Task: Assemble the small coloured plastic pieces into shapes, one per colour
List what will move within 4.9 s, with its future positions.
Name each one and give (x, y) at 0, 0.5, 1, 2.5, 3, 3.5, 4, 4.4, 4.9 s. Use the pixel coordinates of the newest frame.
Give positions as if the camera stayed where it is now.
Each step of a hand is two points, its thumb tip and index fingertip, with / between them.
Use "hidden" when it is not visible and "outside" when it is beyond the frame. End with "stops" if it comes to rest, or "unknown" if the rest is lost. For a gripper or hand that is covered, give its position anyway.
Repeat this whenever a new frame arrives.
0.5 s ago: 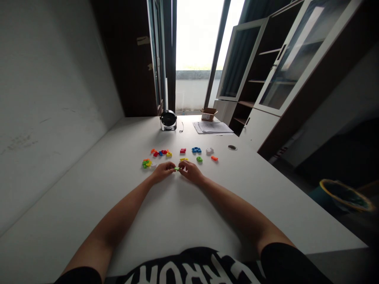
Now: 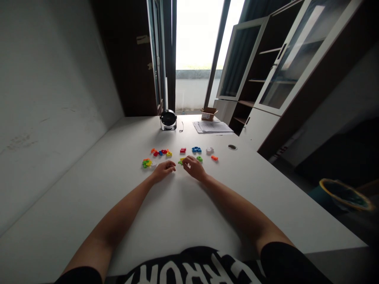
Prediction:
green plastic piece: (181, 163) (201, 159) (200, 158) (197, 159) stops
yellow plastic piece: (148, 164) (148, 164) (148, 164) (148, 164) (153, 161) (158, 161) (162, 161) stops
left hand: (174, 169)/(176, 166) (174, 169)/(176, 168) (174, 169)/(176, 168) (166, 166)/(165, 163) (169, 167)/(169, 163) (166, 165)/(168, 157) (159, 162)/(159, 156) (153, 160)/(153, 156) (158, 160)/(160, 155)
right hand: (184, 164)/(183, 165) (205, 155)/(204, 156) (197, 157)/(198, 155) (194, 157)/(193, 157) (178, 171)/(177, 173) stops

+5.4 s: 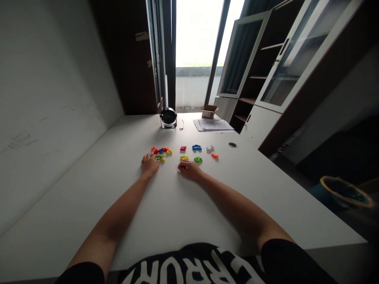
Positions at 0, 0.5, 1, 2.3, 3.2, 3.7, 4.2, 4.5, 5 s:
green plastic piece: (159, 159) (160, 158) (161, 160) (176, 164) (177, 165) stops
left hand: (158, 161)/(158, 157) (160, 161)/(161, 155) (160, 161)/(161, 159) (176, 164)/(174, 162) (179, 166)/(177, 165) (176, 163)/(177, 165) (177, 165)/(177, 164) stops

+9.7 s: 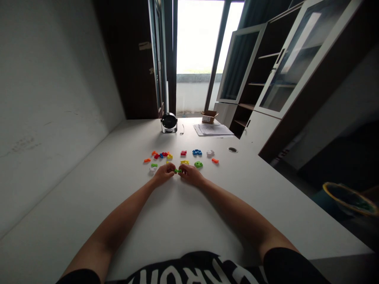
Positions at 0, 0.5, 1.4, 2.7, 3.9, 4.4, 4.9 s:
green plastic piece: (178, 171) (178, 171) (178, 169) (179, 170) (196, 158) (202, 164) (201, 165)
right hand: (180, 174)/(180, 171) (179, 174)/(181, 172) (179, 174)/(178, 169) (179, 175)/(178, 169) (195, 159)/(199, 158) (202, 166)/(207, 164) (200, 167)/(206, 165)

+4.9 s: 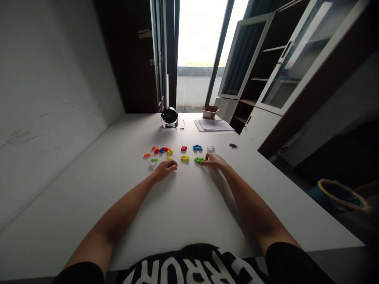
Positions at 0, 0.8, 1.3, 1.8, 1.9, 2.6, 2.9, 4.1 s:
green plastic piece: (154, 160) (154, 160) hidden hidden hidden (163, 161) (167, 160) (179, 164)
left hand: (176, 167)/(177, 167) (176, 168)/(177, 168) (168, 163)/(169, 163) (169, 165)/(171, 166) (165, 164)/(169, 164) (162, 163)/(165, 160) (166, 163)/(168, 158) (177, 166)/(177, 166)
right hand: (200, 163)/(206, 161) (194, 162)/(194, 157) (195, 160)/(195, 156) (194, 158)/(193, 157) (193, 157)/(192, 158) (180, 173)/(179, 174) (179, 173)/(178, 174) (181, 167)/(182, 168)

